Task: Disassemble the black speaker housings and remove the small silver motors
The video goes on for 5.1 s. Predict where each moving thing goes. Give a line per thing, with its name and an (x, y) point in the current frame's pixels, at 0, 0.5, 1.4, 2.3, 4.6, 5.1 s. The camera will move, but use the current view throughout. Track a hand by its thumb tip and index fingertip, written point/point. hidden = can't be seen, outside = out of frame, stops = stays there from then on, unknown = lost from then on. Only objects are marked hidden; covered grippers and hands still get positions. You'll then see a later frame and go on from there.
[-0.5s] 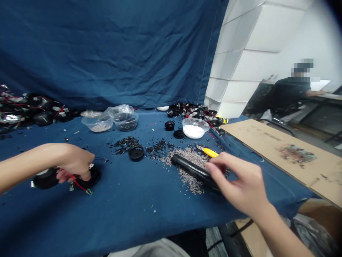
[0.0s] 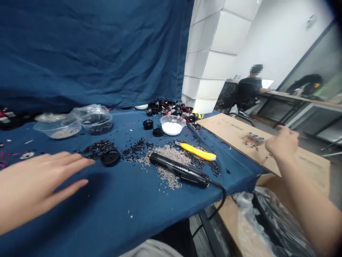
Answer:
right hand: (270, 133)/(279, 128) (248, 132)/(251, 137) (241, 141)/(244, 137) (238, 148)/(241, 147) (225, 125)/(226, 130) (220, 144)/(220, 143)

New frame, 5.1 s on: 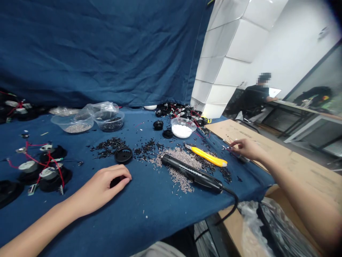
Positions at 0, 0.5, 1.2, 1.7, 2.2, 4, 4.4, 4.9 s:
small silver motor with wires: hidden hidden hidden hidden (241, 144) hidden (141, 149) (142, 162)
black round plastic cap: (123, 155) (123, 155) (123, 155) (123, 155) (123, 155) (123, 155) (121, 160) (117, 170)
left hand: (131, 178)/(130, 184) (130, 179)/(130, 185) (130, 178)/(130, 183) (131, 179)/(131, 182) (130, 179)/(130, 183) (129, 178)/(132, 182) (130, 164)/(131, 149) (127, 165)/(130, 160)
right hand: (231, 150)/(231, 149) (227, 149)/(229, 148) (242, 139)/(245, 145) (233, 141)/(237, 147) (241, 135)/(242, 139) (153, 188)/(141, 202) (127, 155)/(124, 148) (139, 145)/(126, 143)

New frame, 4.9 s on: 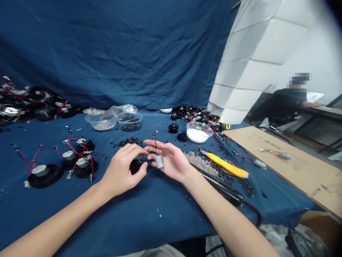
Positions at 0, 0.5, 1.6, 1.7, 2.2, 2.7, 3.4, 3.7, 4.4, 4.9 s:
small silver motor with wires: (159, 161) (151, 167) (153, 188) (155, 187) (148, 157) (145, 155) (149, 164) (149, 163) (148, 157) (148, 158)
left hand: (146, 163)/(148, 158) (158, 171)/(153, 170) (156, 188)/(157, 185) (159, 189)/(157, 184) (150, 155)/(147, 156) (148, 155)/(145, 152) (153, 165)/(151, 163) (154, 164)/(150, 160) (150, 158)/(147, 155) (151, 159)/(146, 155)
right hand: (158, 145)/(146, 142) (153, 142)/(140, 146) (191, 131)/(194, 131) (192, 130)/(194, 129) (166, 143)/(162, 145) (155, 168)/(151, 169) (151, 174)/(149, 174) (151, 170)/(152, 171) (154, 163)/(154, 159) (154, 163)/(154, 162)

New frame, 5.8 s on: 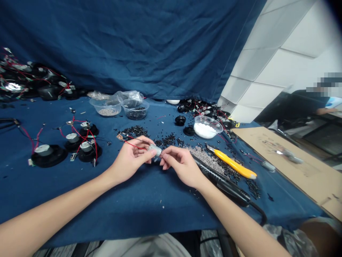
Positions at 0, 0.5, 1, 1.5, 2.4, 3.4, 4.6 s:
small silver motor with wires: (156, 151) (153, 149) (152, 148) (151, 143) (151, 145) (153, 146) (157, 150)
tiny white plastic gear: hidden hidden hidden (158, 158) (159, 151) (160, 151) (163, 154)
left hand: (161, 153)/(155, 148) (158, 149)/(153, 146) (157, 148)/(152, 145) (152, 143)/(150, 141) (155, 145)/(150, 142) (157, 147)/(152, 143) (162, 153)/(158, 151)
right hand: (162, 155)/(161, 159) (161, 162)/(154, 158) (159, 158)/(155, 154) (161, 154)/(157, 154) (158, 153)/(158, 150) (160, 152)/(158, 158) (162, 155)/(161, 161)

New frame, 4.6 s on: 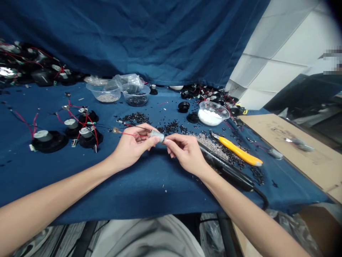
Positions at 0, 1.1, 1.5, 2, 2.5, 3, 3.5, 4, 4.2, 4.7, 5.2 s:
small silver motor with wires: (158, 136) (166, 157) (165, 156) (161, 160) (160, 163) (161, 163) (161, 162) (162, 163) (167, 165) (164, 164) (166, 162)
left hand: (164, 140)/(159, 137) (171, 161)/(161, 165) (164, 146)/(167, 151) (163, 137)/(167, 137) (166, 135)/(171, 144) (170, 135)/(171, 142) (170, 137)/(172, 143) (170, 140)/(175, 146) (171, 145)/(176, 148) (169, 145)/(174, 149) (167, 146)/(175, 148)
right hand: (164, 142)/(162, 148) (158, 135)/(153, 150) (163, 134)/(163, 149) (161, 140)/(155, 150) (162, 147)/(153, 154) (166, 148)/(156, 154) (165, 149)/(157, 153) (165, 150)/(158, 162) (167, 150)/(160, 158) (166, 151)/(161, 163) (168, 149)/(164, 164)

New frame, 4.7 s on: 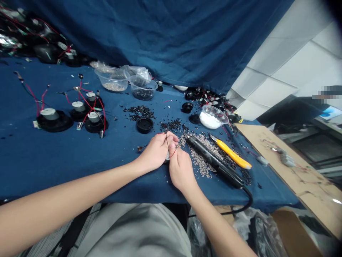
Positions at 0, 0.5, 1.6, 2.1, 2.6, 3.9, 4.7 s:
left hand: (174, 139)/(179, 143) (173, 139)/(179, 142) (172, 138)/(177, 144) (173, 140)/(179, 144) (176, 132)/(181, 136) (175, 132)/(179, 137) (174, 126)/(177, 130)
right hand: (172, 144)/(164, 155) (173, 142)/(166, 156) (173, 143)/(164, 151) (173, 143)/(163, 147) (173, 144)/(165, 154) (171, 146)/(165, 154) (173, 134)/(166, 145)

